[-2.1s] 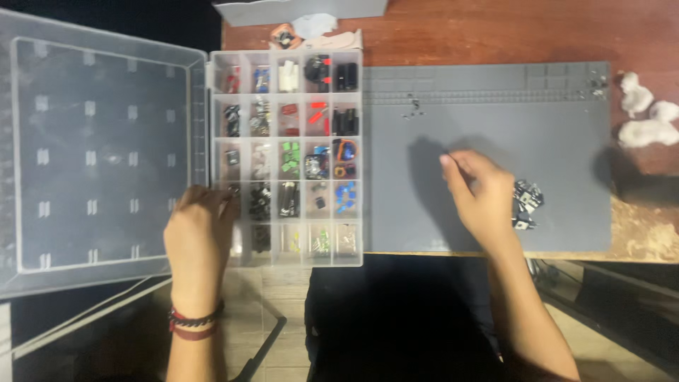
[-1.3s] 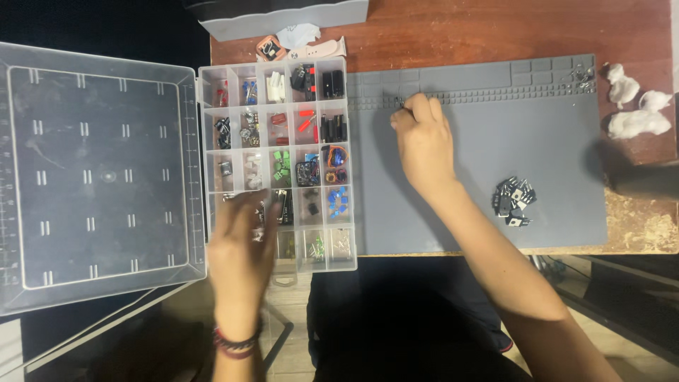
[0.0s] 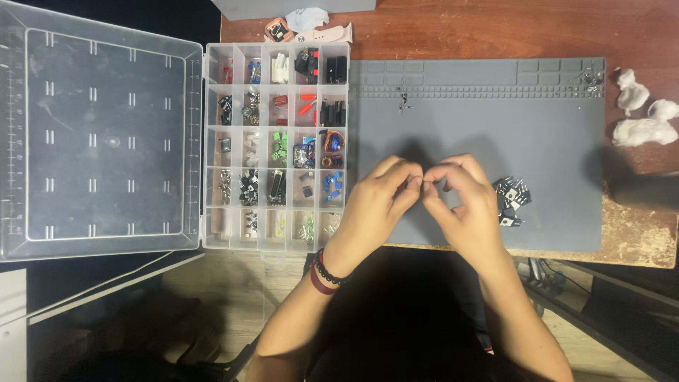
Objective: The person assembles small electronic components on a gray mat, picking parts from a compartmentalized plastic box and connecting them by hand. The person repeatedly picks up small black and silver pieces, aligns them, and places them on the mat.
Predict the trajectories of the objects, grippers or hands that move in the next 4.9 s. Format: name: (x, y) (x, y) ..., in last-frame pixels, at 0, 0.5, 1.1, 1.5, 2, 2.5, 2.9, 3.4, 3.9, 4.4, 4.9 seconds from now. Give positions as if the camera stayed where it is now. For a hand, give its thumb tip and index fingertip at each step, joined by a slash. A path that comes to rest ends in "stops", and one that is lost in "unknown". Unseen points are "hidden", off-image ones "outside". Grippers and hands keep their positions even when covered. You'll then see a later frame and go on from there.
tiny black electronic component: (423, 178) (422, 182) (413, 180) (411, 181) (424, 182) (417, 177) (407, 177) (415, 177) (409, 178) (215, 111) (222, 102)
left hand: (419, 179)/(420, 179) (418, 183)/(416, 183) (409, 180)/(410, 180) (407, 175)/(406, 184) (419, 183)/(421, 180) (415, 181)/(415, 189) (404, 173)/(402, 190) (409, 180)/(414, 171) (402, 184)/(405, 175) (212, 110)/(218, 114) (218, 107)/(214, 100)
right hand: (426, 182)/(426, 182) (425, 183)/(425, 185) (418, 181)/(419, 179) (415, 184)/(414, 179) (429, 178)/(425, 183) (424, 177)/(417, 187) (409, 183)/(406, 177) (422, 173)/(413, 177) (416, 174)/(405, 199) (415, 172)/(411, 196) (422, 179)/(420, 200)

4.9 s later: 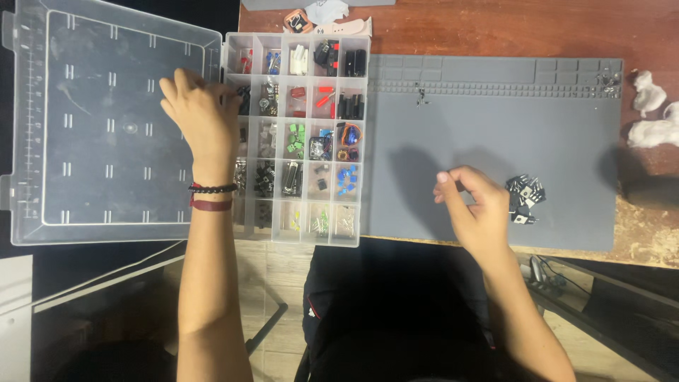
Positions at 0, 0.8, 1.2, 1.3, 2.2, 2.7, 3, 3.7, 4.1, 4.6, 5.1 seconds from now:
black and silver power transistor: hidden hidden hidden (529, 193) (460, 193) (418, 191) (417, 193) (451, 203) (452, 201) (442, 210) (285, 204)
left hand: (236, 99)/(232, 92) (433, 195)/(433, 195) (471, 222)/(469, 219) (470, 221)/(468, 220) (448, 197)/(448, 195) (416, 196)/(413, 205) (410, 189)/(413, 201) (442, 197)/(441, 210) (446, 203)/(444, 194) (431, 201)/(434, 207) (284, 202)/(284, 202)
right hand: (444, 175)/(440, 197) (546, 204)/(570, 193) (511, 206)/(518, 190) (516, 200)/(522, 187) (464, 187)/(453, 192) (425, 187)/(426, 178) (420, 192)/(431, 178) (472, 196)/(451, 203) (460, 201)/(446, 200) (457, 208)/(431, 218) (467, 204)/(448, 214)

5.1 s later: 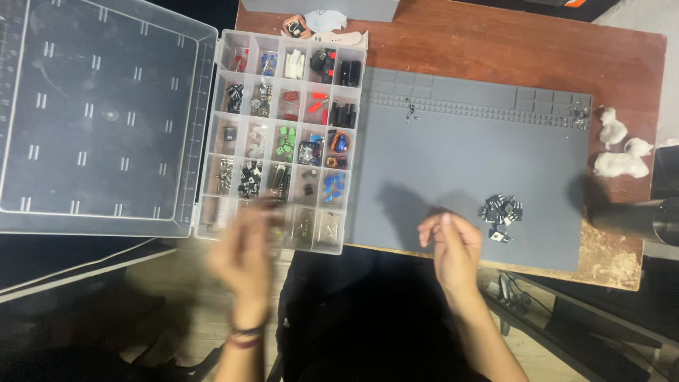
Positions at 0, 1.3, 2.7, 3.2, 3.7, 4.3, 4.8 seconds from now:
black and silver power transistor: (272, 204) (218, 210) hidden (225, 221) stops
black and silver power transistor: hidden hidden (527, 206) (434, 196) (419, 194) (438, 193) (422, 202)
left hand: (269, 202)/(269, 202) (223, 211)/(211, 210) (410, 205)/(412, 202) (424, 197)/(431, 208) (404, 196)/(413, 198) (384, 206)/(387, 189) (417, 207)/(422, 191)
right hand: (447, 215)/(430, 225) (427, 144)/(425, 139) (540, 200)/(524, 202) (445, 186)/(430, 188) (414, 201)/(407, 186) (433, 195)/(424, 194) (425, 204)/(416, 207)

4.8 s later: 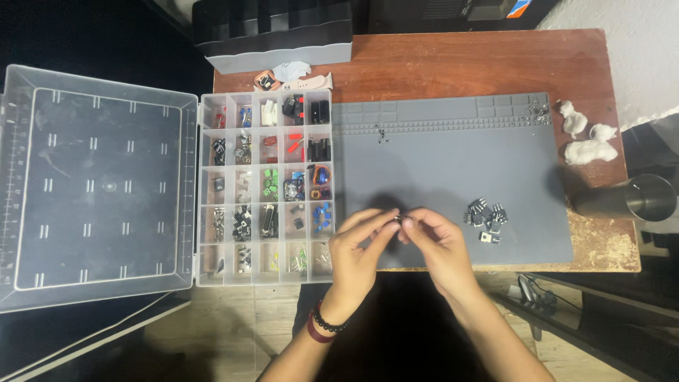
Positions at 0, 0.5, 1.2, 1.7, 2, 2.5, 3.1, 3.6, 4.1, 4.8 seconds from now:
black and silver power transistor: (401, 219) (402, 224) (406, 228) (412, 216) (406, 216) (406, 213) (406, 215) (409, 234) (404, 217) (413, 218)
left hand: (395, 224)/(397, 209) (399, 227)/(403, 215) (401, 224)/(402, 220) (410, 219)/(411, 205) (410, 218)/(404, 207) (403, 218)/(403, 205) (407, 221)/(403, 211) (406, 232)/(412, 225) (403, 223)/(402, 210) (404, 228)/(411, 217)
right hand: (407, 220)/(399, 224) (407, 219)/(399, 234) (411, 221)/(397, 250) (413, 211)/(400, 243) (399, 231)/(402, 199) (400, 231)/(403, 200) (410, 211)/(406, 207) (412, 221)/(407, 222) (410, 219)/(404, 213) (421, 208)/(410, 213)

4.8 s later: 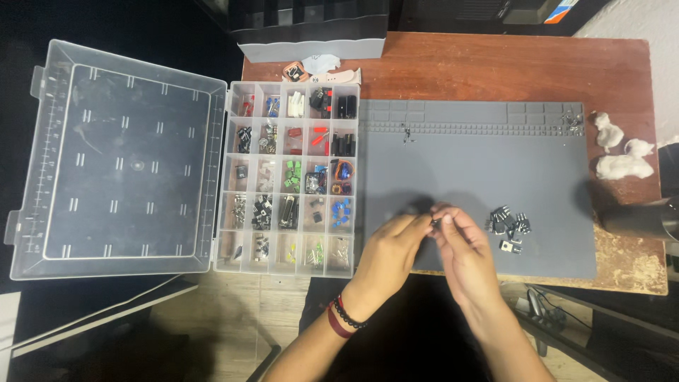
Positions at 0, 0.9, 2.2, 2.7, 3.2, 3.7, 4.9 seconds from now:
black and silver power transistor: (436, 223) (431, 233) (432, 231) (431, 236) (425, 237) (417, 235) (418, 234)
left hand: (427, 232)/(434, 222) (432, 231)/(444, 237) (433, 240)/(436, 234) (429, 239)/(436, 246) (421, 238)/(429, 252) (413, 229)/(402, 255) (415, 226)/(404, 263)
right hand: (445, 213)/(434, 218) (430, 232)/(431, 225) (436, 229)/(435, 225) (436, 235)/(434, 235) (427, 231)/(435, 244) (421, 239)/(422, 231) (424, 238)/(422, 240)

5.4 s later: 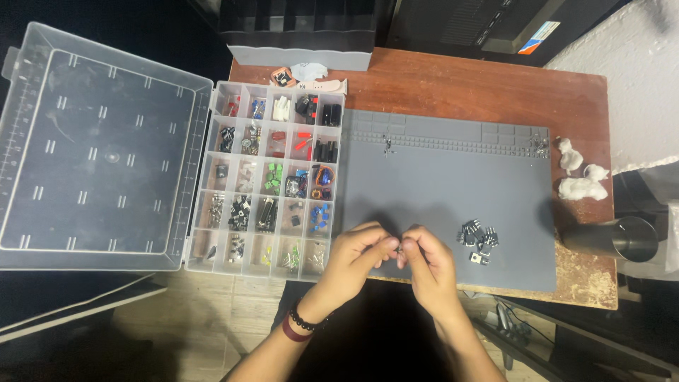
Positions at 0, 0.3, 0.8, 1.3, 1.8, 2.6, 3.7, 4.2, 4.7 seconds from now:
black and silver power transistor: (400, 247) (395, 242) (286, 234) (193, 241) (207, 240) hidden hidden hidden hidden
black and silver power transistor: hidden hidden hidden hidden hidden (489, 248) (427, 223) (389, 221) (386, 216)
left hand: (395, 241)/(394, 261) (394, 246)/(387, 245) (286, 234)/(279, 229) (192, 248)/(187, 240) (203, 247)/(205, 240) (231, 233)/(226, 234) (422, 222)/(430, 214) (379, 216)/(383, 230) (380, 213)/(377, 227)
right hand: (409, 240)/(402, 255) (397, 233)/(393, 251) (421, 221)/(431, 204) (489, 222)/(498, 218) (519, 232)/(521, 233) (475, 256)/(491, 235) (429, 223)/(432, 216) (398, 215)/(396, 227) (389, 222)/(392, 215)

